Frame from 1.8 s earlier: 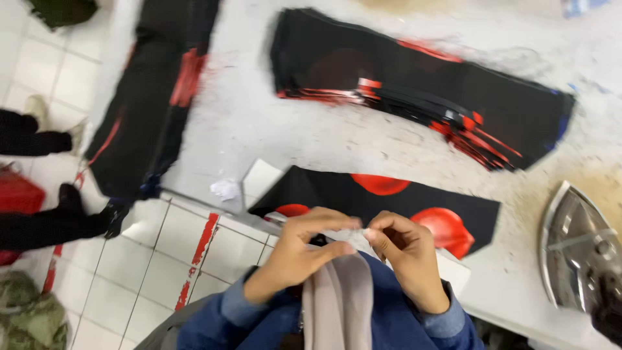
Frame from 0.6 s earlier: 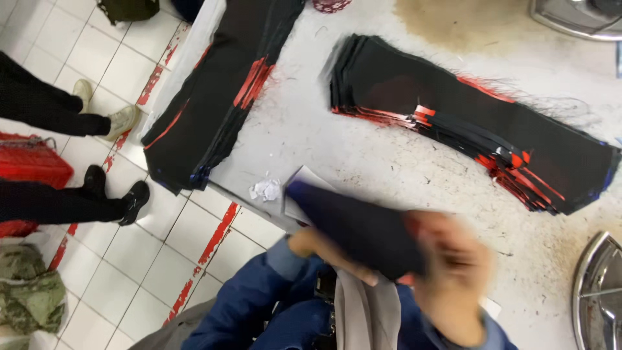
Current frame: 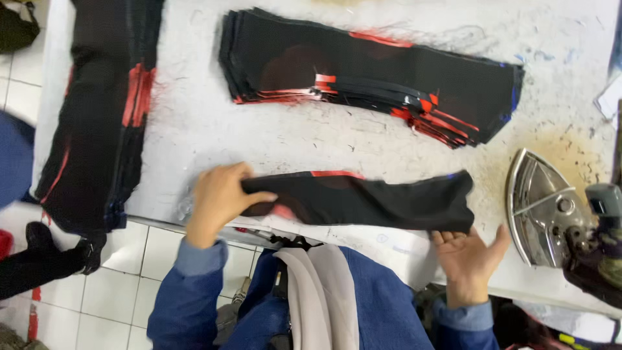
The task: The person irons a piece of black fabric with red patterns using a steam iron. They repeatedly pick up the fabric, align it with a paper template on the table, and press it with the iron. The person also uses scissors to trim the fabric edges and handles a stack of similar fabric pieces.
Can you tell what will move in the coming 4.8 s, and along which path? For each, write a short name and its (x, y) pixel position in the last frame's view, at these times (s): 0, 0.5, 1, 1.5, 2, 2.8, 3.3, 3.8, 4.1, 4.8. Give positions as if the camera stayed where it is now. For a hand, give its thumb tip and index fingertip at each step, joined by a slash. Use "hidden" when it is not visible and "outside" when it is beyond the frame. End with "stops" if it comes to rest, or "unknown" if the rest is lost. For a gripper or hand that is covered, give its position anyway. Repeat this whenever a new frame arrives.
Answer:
black fabric piece with red pattern: (355, 200) (369, 191) (376, 175) (365, 171) (355, 170) (358, 165) stops
white paper template: (355, 238) (355, 238) (355, 238) (355, 238) (355, 238) (364, 179) (361, 168) stops
left hand: (272, 196)/(250, 183) (267, 174)/(246, 194) (254, 145)/(260, 130) (245, 141)/(245, 129) (243, 161)/(243, 151) (255, 164)/(243, 151) (267, 158)/(250, 159) stops
right hand: (498, 224)/(458, 208) (473, 210)/(480, 228) (489, 195)/(495, 199) (479, 188)/(483, 196) (452, 211)/(459, 209) (475, 213)/(487, 212) (468, 199)/(474, 204) (468, 201)/(474, 205) (467, 199)/(476, 204) (450, 216)/(457, 204)

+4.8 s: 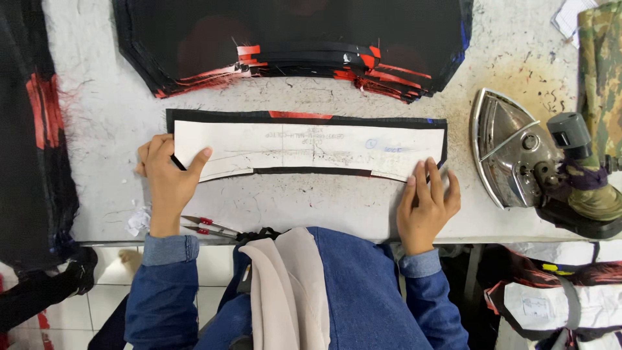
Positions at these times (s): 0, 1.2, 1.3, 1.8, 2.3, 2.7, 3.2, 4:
red and black thread snips: (214, 229) hidden hidden hidden (268, 220) (334, 211) (400, 196) (372, 192)
left hand: (210, 150)/(189, 159) (222, 184)/(223, 161) (223, 184)/(224, 161) (225, 188)/(225, 167) (261, 213)/(255, 214) (321, 211)/(322, 193) (371, 163)/(385, 167) (365, 173)/(382, 166)
right hand: (415, 177)/(420, 163) (405, 177)/(414, 165) (405, 177)/(415, 165) (410, 184)/(429, 169) (301, 216)/(294, 194) (346, 212)/(338, 205) (405, 203)/(387, 195) (379, 187)/(361, 201)

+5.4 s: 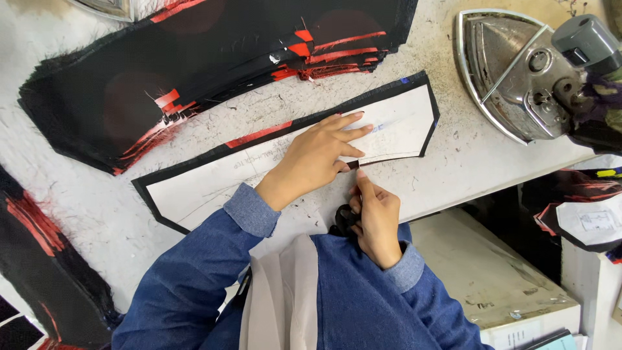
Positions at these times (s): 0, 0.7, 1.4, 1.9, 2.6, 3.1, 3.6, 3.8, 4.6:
red and black thread snips: (359, 183) (346, 200) (254, 216) (256, 214) (265, 228) (238, 234) stops
left hand: (348, 172)/(363, 157) (275, 163)/(283, 159) (225, 214)/(212, 190) (226, 213)/(209, 189) (215, 206)/(209, 188) (292, 199)/(297, 195) (334, 184)/(326, 163) (328, 170)/(322, 164) (346, 167)/(344, 168)
right hand: (359, 170)/(349, 193) (349, 200)/(335, 209) (242, 219)/(239, 242) (244, 213)/(240, 240) (249, 232)/(258, 244) (348, 205)/(346, 194) (357, 171)/(354, 162) (349, 171)/(351, 160) (371, 156)/(365, 151)

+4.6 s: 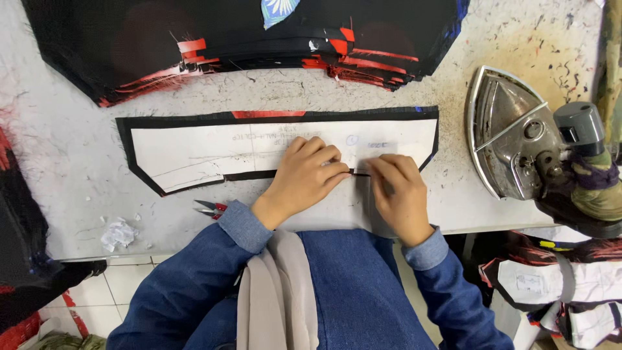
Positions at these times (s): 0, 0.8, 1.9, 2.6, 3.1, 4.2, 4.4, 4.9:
red and black thread snips: (216, 210) (216, 210) (216, 210) (253, 227) (356, 206) (353, 195) (353, 193) (309, 214)
left hand: (345, 171)/(343, 171) (348, 167)/(345, 168) (334, 174)/(332, 168) (160, 180)/(156, 174) (345, 181)/(350, 168) (354, 171)/(352, 168) (350, 171)/(349, 168) (321, 177)/(322, 170)
right hand: (373, 168)/(368, 161) (362, 185)/(357, 178) (352, 182)/(360, 176) (251, 244)/(246, 220) (370, 195)/(341, 204) (365, 180)/(343, 200) (365, 179)/(340, 199) (362, 184)/(359, 171)

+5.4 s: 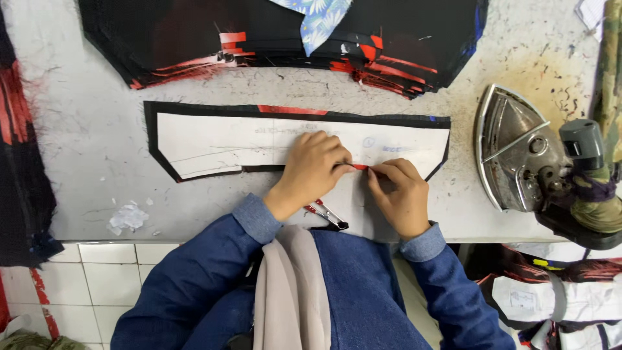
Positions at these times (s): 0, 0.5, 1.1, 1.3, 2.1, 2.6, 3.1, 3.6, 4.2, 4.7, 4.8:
metal steam iron: (539, 157) (539, 157) (472, 191) (422, 200) (427, 180) (390, 199) (391, 176) (392, 188) (364, 173) (386, 158) (386, 157)
left hand: (350, 168)/(348, 162) (349, 168)/(342, 160) (347, 169)/(340, 159) (348, 167)/(340, 159) (314, 170)/(299, 151) (309, 159)/(301, 151) (296, 175)/(279, 146) (290, 165)/(278, 146) (259, 177)/(252, 167) (254, 164)/(253, 168) (254, 165)/(250, 167)
right hand: (371, 170)/(373, 167) (441, 180)/(445, 180) (481, 229)/(478, 195) (390, 239)/(402, 207) (415, 180)/(436, 164) (346, 231)/(370, 211) (357, 181)/(387, 171) (361, 228)/(375, 198) (327, 187)/(358, 176) (366, 161)/(387, 137) (365, 159)/(387, 135)

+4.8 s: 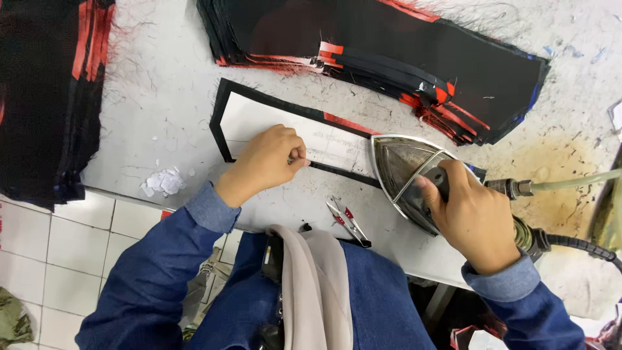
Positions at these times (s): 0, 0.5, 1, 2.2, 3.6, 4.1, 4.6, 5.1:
white paper template: (342, 150) (342, 150) (342, 150) (342, 150) (342, 150) (342, 150) (342, 150) (359, 149)
metal steam iron: (434, 188) (415, 209) (385, 196) (386, 198) (346, 178) (460, 205) (573, 218) (573, 218)
left hand: (304, 162)/(300, 163) (303, 157)/(299, 161) (287, 170)/(284, 161) (296, 162)/(289, 158) (248, 159)/(237, 144) (313, 161)/(299, 142) (262, 141)/(270, 136) (235, 153)/(227, 126)
right hand: (421, 184)/(445, 168) (382, 239)/(395, 212) (349, 207)/(367, 191) (350, 206)/(368, 189) (300, 172)/(327, 159) (435, 195)/(458, 192) (565, 187)/(606, 170) (421, 170)/(443, 161)

